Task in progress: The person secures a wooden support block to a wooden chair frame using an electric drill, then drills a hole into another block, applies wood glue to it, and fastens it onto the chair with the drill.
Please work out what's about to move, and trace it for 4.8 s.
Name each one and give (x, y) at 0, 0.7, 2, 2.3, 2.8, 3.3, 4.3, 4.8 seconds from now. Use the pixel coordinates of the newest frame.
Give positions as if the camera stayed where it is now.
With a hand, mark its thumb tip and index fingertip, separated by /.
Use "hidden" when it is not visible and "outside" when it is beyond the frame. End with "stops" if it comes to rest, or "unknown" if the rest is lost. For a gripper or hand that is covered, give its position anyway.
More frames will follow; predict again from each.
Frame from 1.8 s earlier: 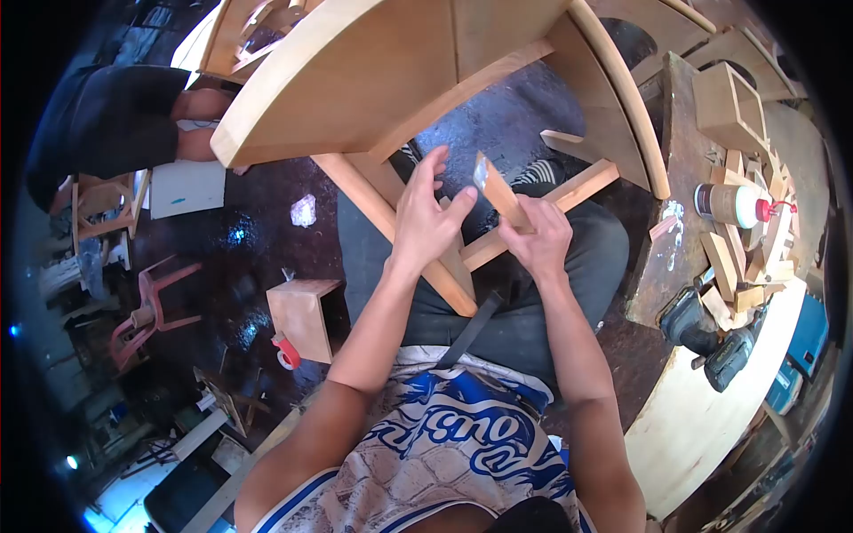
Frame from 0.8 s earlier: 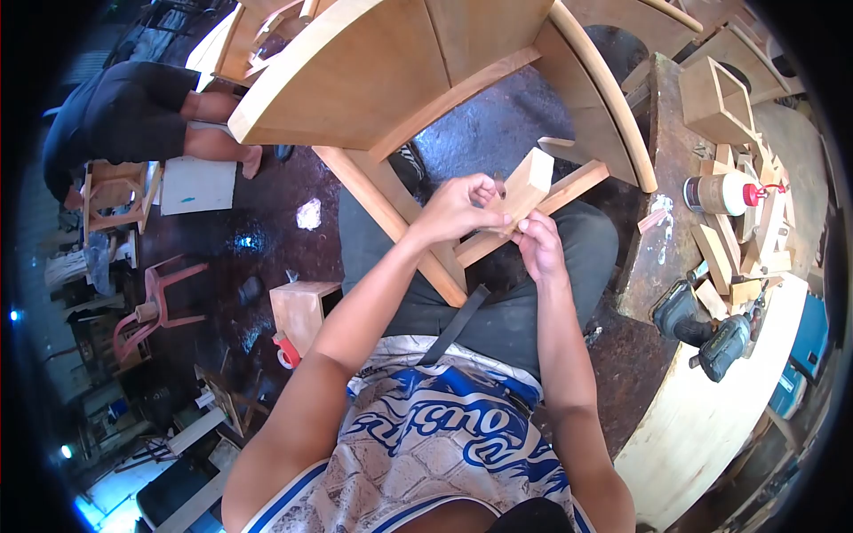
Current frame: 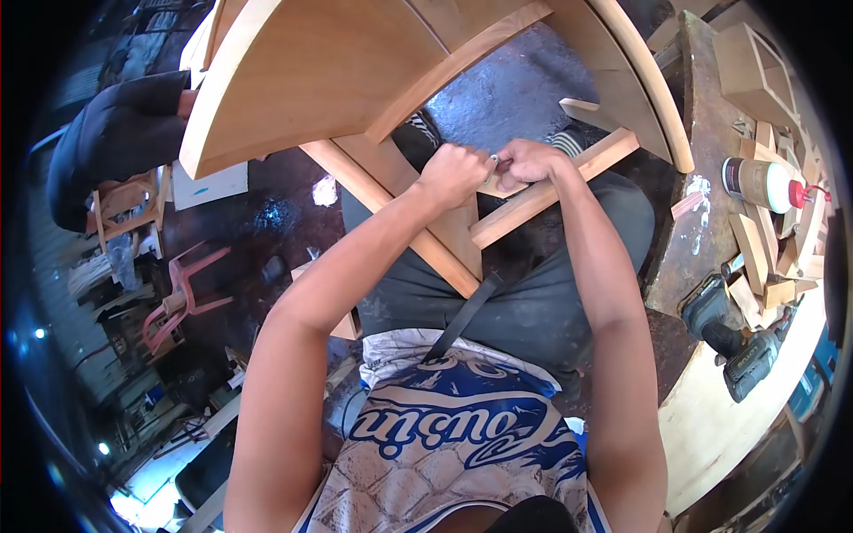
wooden support block with metal bracket: (497, 184) (476, 200) (472, 206) stops
left hand: (470, 186)/(477, 170) (446, 193)/(460, 179) (447, 201)/(454, 195) stops
right hand: (506, 186)/(496, 175) (499, 206)/(489, 193) (496, 212)/(486, 199) stops

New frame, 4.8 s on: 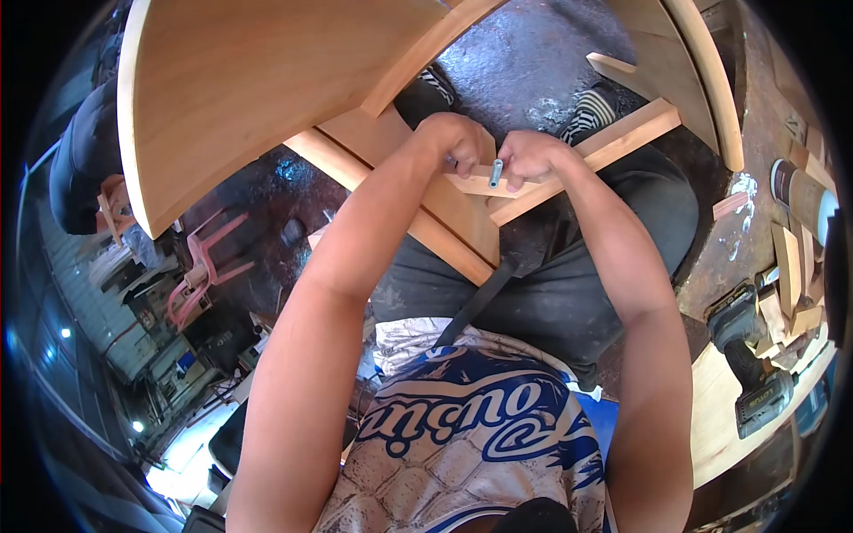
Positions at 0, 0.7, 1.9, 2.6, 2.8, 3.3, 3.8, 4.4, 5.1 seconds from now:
cordless electric drill: (748, 366) (748, 366) (748, 366) (748, 366) (748, 366) (748, 366) (750, 394) (576, 103) (577, 97)
left hand: (459, 178)/(469, 167) (460, 177)/(470, 167) (459, 176)/(470, 169) (509, 210)/(507, 160) (504, 214)/(510, 180) (515, 197)/(506, 165) (494, 222)/(503, 183) (497, 204)/(503, 187) (498, 201)/(502, 193)
right hand: (516, 190)/(502, 172) (516, 189)/(504, 172) (515, 189)/(503, 172) (524, 188)/(507, 167) (577, 146)/(577, 112) (744, 350)/(753, 365) (740, 379)/(764, 370) (581, 126)/(584, 120) (579, 118)/(585, 116)

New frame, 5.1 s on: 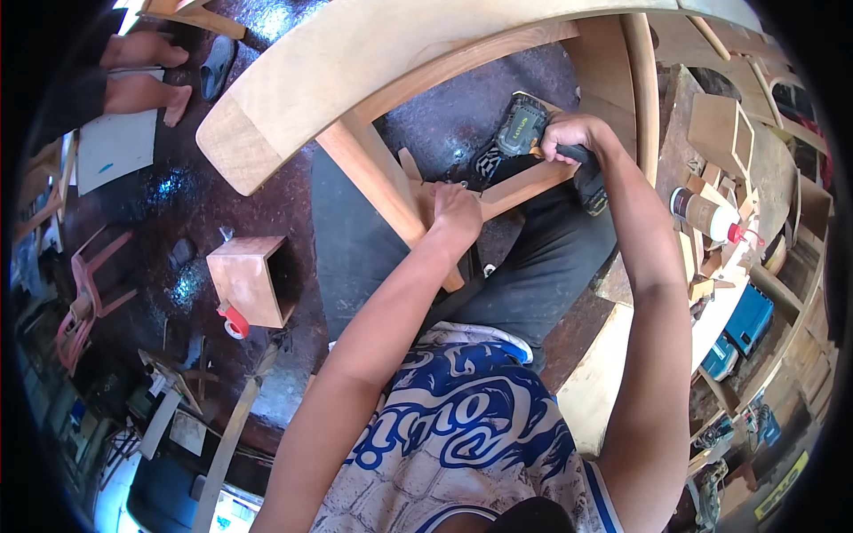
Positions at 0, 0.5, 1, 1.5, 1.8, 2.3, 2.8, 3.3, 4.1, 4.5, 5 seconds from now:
wooden support block with metal bracket: (446, 196) (447, 195) (453, 194) (459, 195) (461, 195) (459, 195) (460, 195) (460, 194) (459, 195) (459, 193) (476, 198)
cordless electric drill: (549, 141) (541, 140) (523, 126) (526, 131) (524, 130) (524, 132) stops
left hand: (463, 217)/(463, 211) (464, 217)/(464, 210) (467, 215)/(468, 211) (465, 212)/(465, 212) (464, 215)/(466, 209) (465, 215)/(465, 214) (464, 218)/(464, 215) (464, 218)/(464, 214) (463, 217)/(464, 212) (466, 216)/(463, 211) (510, 91)/(504, 101)
right hand: (549, 158)/(552, 156) (543, 156)/(546, 152) (535, 145)/(528, 146) (540, 149)/(530, 150) (539, 149)/(529, 150) (540, 149)/(531, 150) (537, 154)/(528, 153) (537, 153)/(529, 153) (535, 156)/(526, 155) stops

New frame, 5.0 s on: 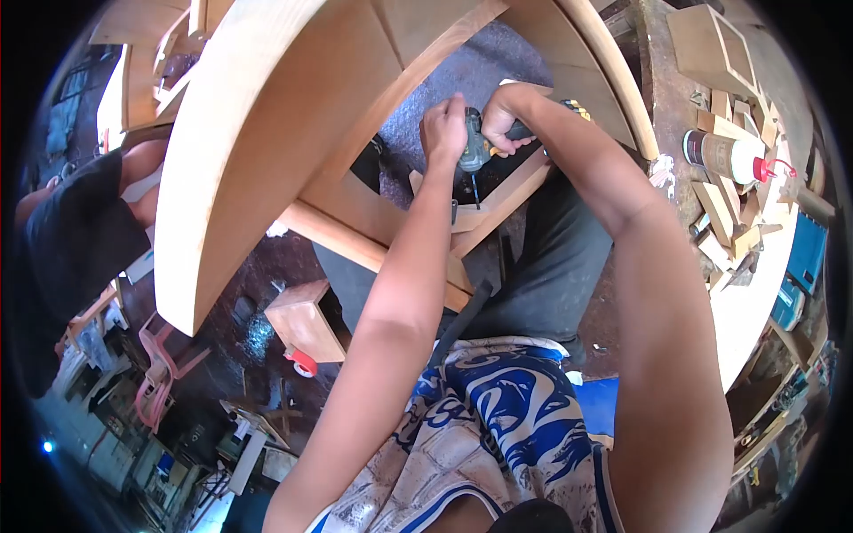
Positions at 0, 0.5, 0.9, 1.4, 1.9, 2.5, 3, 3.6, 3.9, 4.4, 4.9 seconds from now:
cordless electric drill: (490, 136) (488, 139) (486, 137) (486, 137) (487, 140) (488, 148) (486, 147) (479, 144) (470, 136) (461, 131) (456, 132)
left hand: (460, 96)/(463, 106) (447, 108)/(458, 109) (448, 113)/(457, 113) (424, 97)/(425, 87) (473, 124)/(449, 107) (480, 130)/(461, 120) (476, 128)/(457, 119) (467, 124)/(453, 119) (458, 118)/(450, 118) (444, 112)/(436, 116) (453, 90)/(445, 98)
right hand: (516, 153)/(507, 158) (515, 151)/(507, 154) (515, 155)/(506, 159) (515, 154)/(503, 160) (488, 160)/(484, 160) (484, 166)/(483, 167) (482, 163)/(488, 163) (475, 160)/(477, 159) (469, 154)/(471, 154) (463, 149)/(463, 149) (466, 150)/(466, 150)

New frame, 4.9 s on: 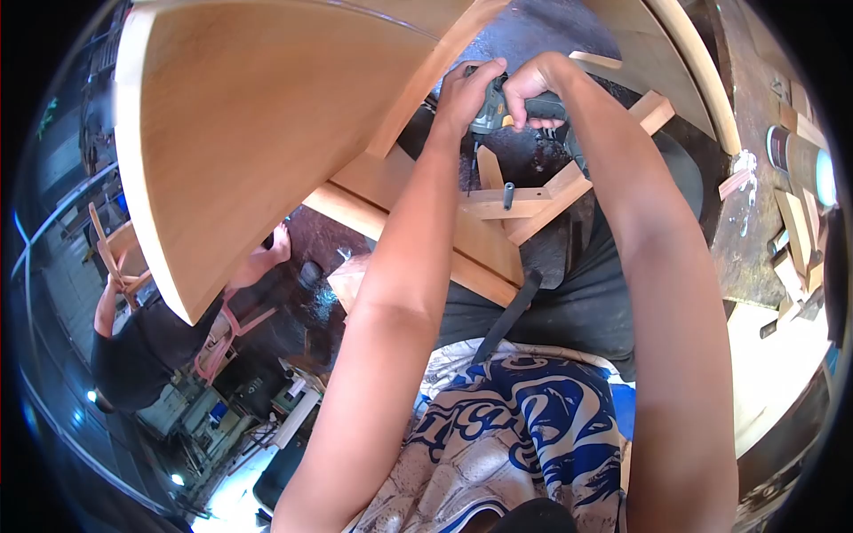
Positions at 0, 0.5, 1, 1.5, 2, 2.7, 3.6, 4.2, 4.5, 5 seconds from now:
cordless electric drill: (509, 107) (514, 109) (517, 110) (513, 110) (510, 110) (508, 113) (504, 118) (504, 120) (503, 120) (575, 103)
left hand: (501, 59)/(496, 68) (505, 65)/(498, 74) (514, 66)/(506, 76) (505, 67)/(499, 78) (499, 67)/(492, 77) (495, 72)/(488, 80) (491, 76)/(484, 82) (489, 79)/(478, 84) (488, 78)/(483, 86) (424, 90)/(454, 86)
right hand: (521, 128)/(521, 127) (516, 129)/(519, 130) (523, 131)/(526, 132) (520, 132)/(523, 132) (516, 130)/(521, 130) (516, 135)/(516, 135) (511, 137)/(514, 138) (512, 140)/(514, 141) (512, 140)/(515, 143) (591, 127)/(575, 108)

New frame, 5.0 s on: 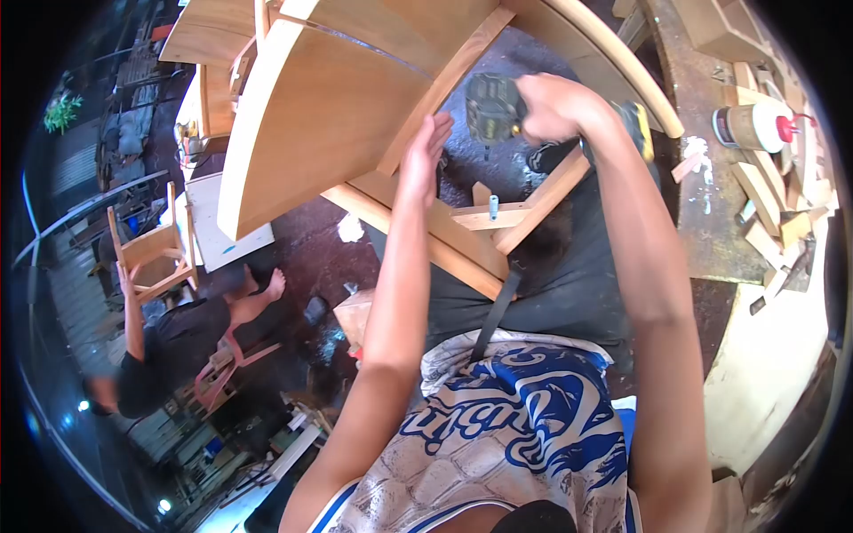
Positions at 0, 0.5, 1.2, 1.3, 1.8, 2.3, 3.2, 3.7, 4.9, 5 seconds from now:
wooden chair frame: (429, 100) (429, 100) (429, 100) (429, 100) (415, 114) (407, 95) (355, 117) (389, 131) (434, 107) (434, 107)
cordless electric drill: (526, 113) (753, 283) stops
left hand: (423, 115)/(446, 115) (394, 256)/(395, 243) (405, 265)/(387, 247) (404, 264)/(386, 246) (248, 250)/(215, 204) (222, 140)/(219, 132) (253, 195)/(256, 208) (355, 252)/(308, 257) (660, 292)/(672, 271) (657, 290)/(669, 270)
right hand: (542, 130)/(530, 120) (751, 265)/(766, 266) (706, 304)/(723, 298) (680, 296)/(692, 287) (450, 297)/(447, 242) (457, 279)/(443, 240) (524, 184)/(515, 155) (603, 107)/(616, 75) (788, 261)/(809, 237) (786, 251)/(801, 233)

